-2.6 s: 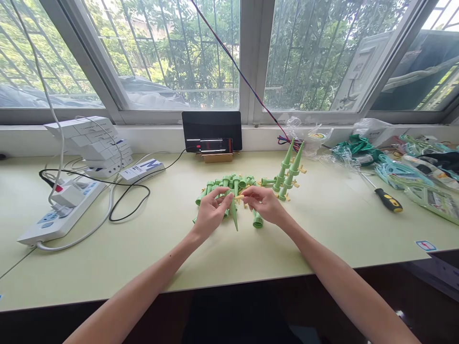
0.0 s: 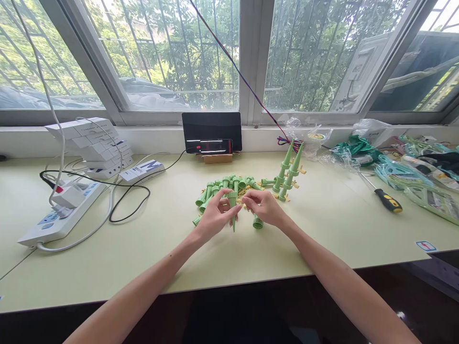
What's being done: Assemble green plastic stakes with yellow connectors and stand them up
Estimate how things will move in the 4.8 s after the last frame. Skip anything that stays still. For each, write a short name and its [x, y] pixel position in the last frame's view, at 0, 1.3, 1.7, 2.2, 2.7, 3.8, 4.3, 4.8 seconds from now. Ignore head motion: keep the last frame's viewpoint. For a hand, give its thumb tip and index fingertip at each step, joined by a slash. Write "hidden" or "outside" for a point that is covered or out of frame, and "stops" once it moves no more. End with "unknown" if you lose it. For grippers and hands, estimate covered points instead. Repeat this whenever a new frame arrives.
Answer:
left hand: [243, 205]/[236, 196] [241, 207]/[236, 195] [241, 207]/[237, 195] [242, 207]/[238, 195] [242, 208]/[238, 196] [242, 208]/[238, 197] [236, 196]/[232, 194] [234, 196]/[236, 204]
right hand: [242, 198]/[247, 208] [243, 198]/[249, 211] [243, 197]/[250, 211] [242, 195]/[251, 211] [242, 195]/[252, 211] [241, 195]/[252, 211] [245, 190]/[248, 203] [244, 195]/[241, 199]

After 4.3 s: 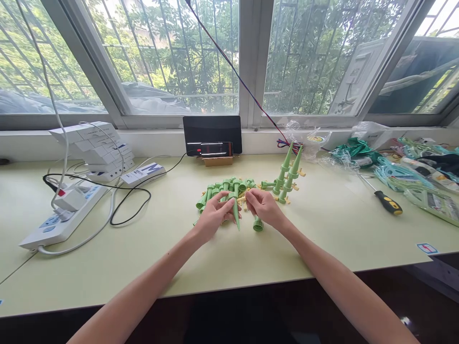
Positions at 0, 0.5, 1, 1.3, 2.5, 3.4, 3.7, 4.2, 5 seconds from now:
green plastic stake: [235, 211] [232, 205] [234, 206] [240, 204] [274, 190] [274, 200] [300, 206] [300, 198] [297, 193]
left hand: [237, 198]/[233, 196] [235, 199]/[236, 206] [232, 194]/[232, 204] [232, 195]/[229, 205] [239, 201]/[238, 211] [239, 202]/[238, 212] stops
right hand: [246, 193]/[249, 205] [244, 197]/[242, 201] [243, 200]/[241, 199] [238, 209]/[236, 201] [269, 188]/[274, 195] [276, 190]/[279, 200] [301, 192]/[305, 200] [301, 193]/[303, 199] [296, 188]/[292, 188]

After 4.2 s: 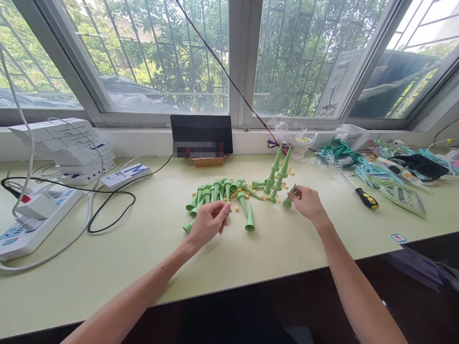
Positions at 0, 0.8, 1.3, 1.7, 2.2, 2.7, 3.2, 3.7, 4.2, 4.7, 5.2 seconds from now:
green plastic stake: [250, 219] [250, 219] [250, 219] [252, 223] [240, 214] [238, 203] [237, 203] [234, 203] [233, 205] [231, 207] [235, 206]
left hand: [232, 205]/[230, 217] [232, 205]/[230, 217] [231, 207]/[230, 218] [231, 207]/[229, 219] [234, 209]/[232, 216] [238, 214]/[235, 211] [238, 213]/[235, 211] [235, 214]/[230, 209] [237, 215]/[231, 210] [238, 219]/[228, 214] [234, 207]/[235, 215]
right hand: [290, 193]/[292, 198] [285, 188]/[282, 188] [258, 211]/[261, 211] [251, 213]/[250, 208] [240, 202]/[239, 199] [238, 196]/[240, 187] stops

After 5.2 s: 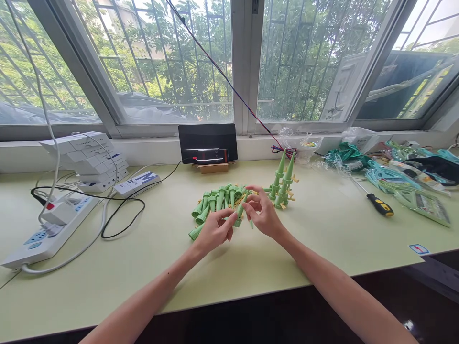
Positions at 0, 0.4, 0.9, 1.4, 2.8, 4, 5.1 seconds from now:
green plastic stake: [240, 213] [239, 215] [240, 216] [225, 200] [228, 202] stops
left hand: [239, 214]/[240, 221] [239, 214]/[246, 221] [240, 215]/[245, 224] [227, 202]/[229, 208] [228, 204]/[233, 211] stops
right hand: [244, 204]/[245, 190] [244, 204]/[244, 190] [243, 204]/[244, 191] [244, 205]/[243, 205] [236, 213]/[235, 213] stops

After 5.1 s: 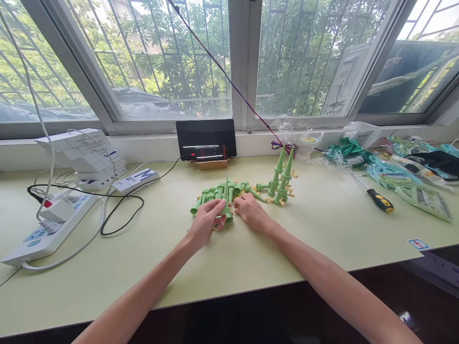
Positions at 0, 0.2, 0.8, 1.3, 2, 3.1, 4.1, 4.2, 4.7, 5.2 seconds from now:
yellow connector: [235, 210] [235, 208] [235, 203] [236, 196] [234, 200] [234, 202] stops
right hand: [237, 210]/[234, 210] [237, 210]/[234, 208] [238, 204]/[234, 208] [238, 200]/[237, 198] [236, 203]/[235, 199] [237, 202]/[237, 204] [236, 203]/[239, 214] [237, 203]/[240, 215] [236, 204]/[239, 213] [236, 207]/[236, 209]

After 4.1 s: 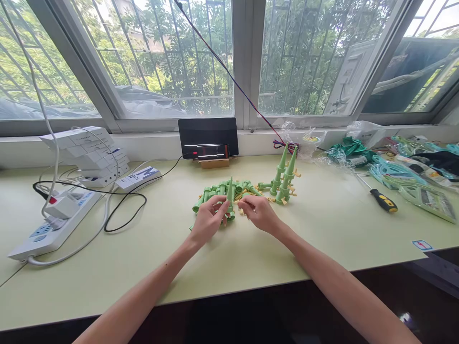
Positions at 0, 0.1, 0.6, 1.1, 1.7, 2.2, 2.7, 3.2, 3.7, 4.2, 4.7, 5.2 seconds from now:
left hand: [233, 202]/[231, 203] [233, 202]/[231, 203] [233, 203]/[231, 203] [233, 204]/[231, 206] [233, 205]/[233, 204] [233, 205]/[233, 208] [234, 205]/[233, 209] [234, 206]/[234, 210] [234, 206]/[235, 211] stops

